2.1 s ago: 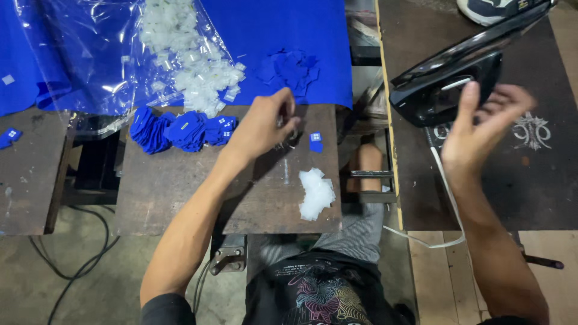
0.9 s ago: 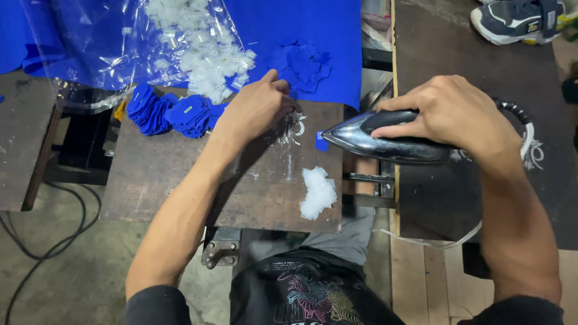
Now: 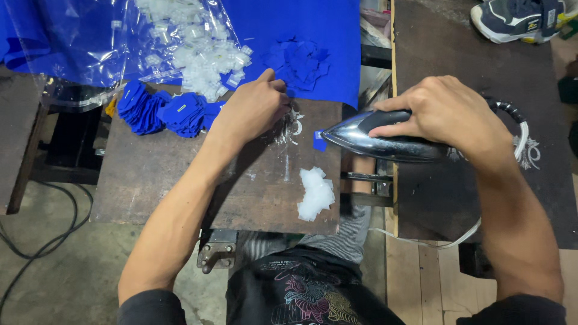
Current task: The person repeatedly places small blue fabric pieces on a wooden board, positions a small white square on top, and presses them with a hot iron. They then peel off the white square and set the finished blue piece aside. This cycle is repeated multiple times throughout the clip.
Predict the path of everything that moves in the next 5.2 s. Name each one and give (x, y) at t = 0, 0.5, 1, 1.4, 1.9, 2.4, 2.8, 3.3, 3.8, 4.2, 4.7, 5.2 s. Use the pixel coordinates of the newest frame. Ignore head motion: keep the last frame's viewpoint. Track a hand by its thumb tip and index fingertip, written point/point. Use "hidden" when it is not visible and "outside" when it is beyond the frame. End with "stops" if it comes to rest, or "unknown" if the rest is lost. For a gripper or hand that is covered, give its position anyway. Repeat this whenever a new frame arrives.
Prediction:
black and chrome clothes iron: (406, 136) (403, 135) (406, 136) (404, 135) (405, 137) (404, 135) (406, 136) (404, 135) (406, 136) (434, 112) (468, 70) (482, 87)
left hand: (286, 110)/(274, 112) (284, 109)/(277, 111) (286, 109)/(277, 111) (285, 110)/(278, 110) (286, 109)/(280, 109) (285, 111)/(277, 110) (286, 112)/(283, 108) (285, 110)/(280, 111) (287, 111)/(283, 110) (285, 109)/(277, 111) (315, 157)/(311, 140) (317, 154)/(308, 155)
right hand: (376, 135)/(379, 105) (371, 135)/(377, 105) (376, 135)/(380, 104) (374, 137)/(378, 106) (376, 138)/(378, 106) (374, 136)/(380, 103) (377, 136)/(379, 103) (375, 135)/(379, 105) (376, 136)/(382, 105) (414, 105)/(421, 84) (510, 62)/(508, 75) (517, 93)/(506, 104)

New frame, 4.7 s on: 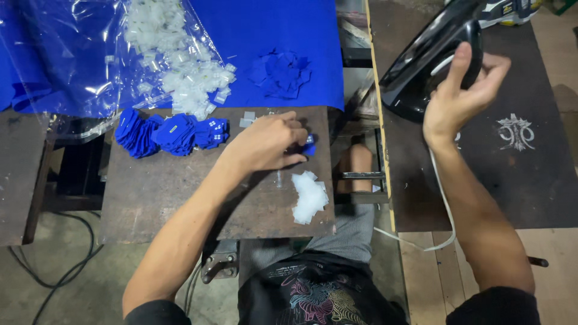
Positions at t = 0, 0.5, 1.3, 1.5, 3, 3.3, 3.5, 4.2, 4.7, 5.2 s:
black and chrome clothes iron: (435, 61) (452, 76) stops
small blue fabric piece: (310, 145) (312, 145) (310, 145) (311, 145) (321, 120) (318, 121) (317, 121) (313, 117) stops
small translucent white square: (310, 139) (309, 140) (309, 140) (310, 140) (320, 116) (318, 117) (316, 118) (311, 113) stops
left hand: (303, 161)/(296, 145) (304, 157)/(296, 159) (302, 155)/(300, 155) (306, 153)/(303, 153) (325, 129)/(320, 127) (316, 116)/(319, 110) (315, 117)/(319, 111) (314, 113)/(319, 106) (317, 117)/(322, 110) (306, 115)/(312, 108)
right hand: (469, 49)/(472, 62) (482, 78)/(476, 89) (325, 120)/(316, 115) (325, 124)/(318, 119) (328, 125)/(327, 134) (325, 125)/(324, 132) (324, 124)/(323, 131) (323, 123)/(319, 108) (325, 119)/(322, 110) (328, 113)/(324, 106)

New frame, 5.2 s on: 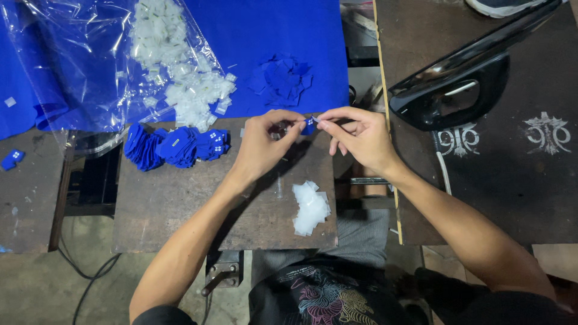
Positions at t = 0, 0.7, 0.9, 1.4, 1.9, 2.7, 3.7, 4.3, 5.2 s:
small blue fabric piece: (308, 126) (215, 141) (214, 144) stops
small translucent white square: (314, 120) (309, 195) (306, 187) hidden hidden hidden hidden hidden hidden
small blue fabric piece: hidden hidden hidden hidden hidden (278, 89) (305, 148) stops
left hand: (300, 128)/(306, 120) (213, 132)/(218, 127) (208, 136)/(214, 131) (214, 110)/(218, 105) (237, 118)/(238, 113) (238, 121)/(236, 117) (237, 121)/(236, 117) (217, 101)/(220, 92) (226, 76)/(228, 76)
right hand: (325, 124)/(320, 117) (316, 197)/(306, 198) (314, 183)/(307, 183) (309, 151)/(303, 148) (305, 123)/(298, 123) (278, 89)/(275, 88) (303, 149)/(298, 139) (312, 133)/(305, 120) (315, 130)/(306, 114)

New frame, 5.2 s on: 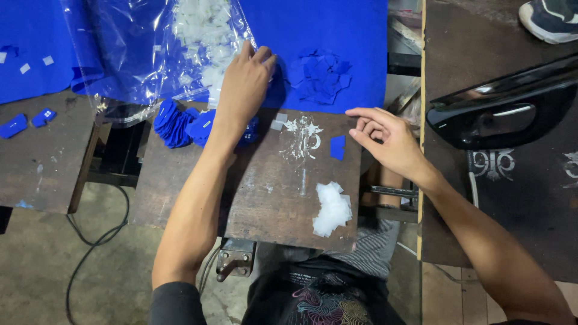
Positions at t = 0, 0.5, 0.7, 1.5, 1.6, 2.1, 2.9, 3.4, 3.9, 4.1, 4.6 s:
small translucent white square: hidden hidden hidden (275, 84) (270, 78) (272, 78) (352, 128) (352, 126) (351, 127) stops
left hand: (268, 65)/(269, 66) (263, 73)/(267, 74) (263, 72)/(269, 72) (271, 91)/(275, 86) (263, 78)/(267, 77) (276, 75)/(278, 76) (349, 114)/(352, 120) (351, 128)/(350, 117) (350, 128)/(351, 120) (347, 132)/(348, 126) (345, 129)/(346, 122)
right hand: (353, 132)/(346, 115) (352, 133)/(346, 115) (352, 133)/(346, 116) (353, 135)/(349, 114) (353, 134)/(349, 114) (355, 130)/(350, 113) (357, 130)/(359, 121) (362, 127)/(366, 99) (351, 131)/(358, 106) (350, 135)/(357, 104) (343, 142)/(356, 108)

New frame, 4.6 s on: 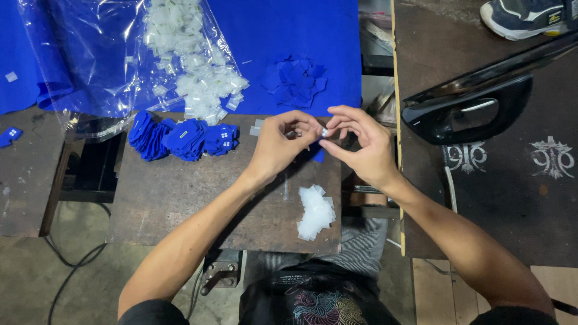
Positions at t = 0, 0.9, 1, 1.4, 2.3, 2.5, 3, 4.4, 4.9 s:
small translucent white square: (324, 132) (320, 140) stops
left hand: (321, 131)/(322, 125) (308, 157)/(305, 141) (309, 157)/(306, 140) (308, 158)/(305, 141) (308, 157)/(306, 140) stops
right hand: (320, 144)/(330, 109) (321, 145)/(318, 119) (320, 146)/(317, 121) (319, 147)/(315, 123) stops

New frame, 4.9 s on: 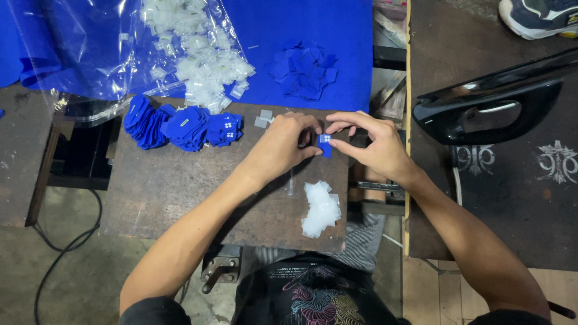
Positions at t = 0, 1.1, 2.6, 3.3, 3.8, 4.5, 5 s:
black and chrome clothes iron: (497, 104) (497, 104) (438, 144) (414, 151) stops
left hand: (317, 154)/(319, 135) (318, 154)/(319, 130) (258, 110)/(259, 100) (271, 111)/(265, 105) (270, 111)/(266, 104) (276, 112)/(268, 104) (270, 113)/(267, 105)
right hand: (330, 141)/(326, 118) (336, 130)/(328, 114) (426, 133)/(408, 98) (396, 146)/(383, 118) stops

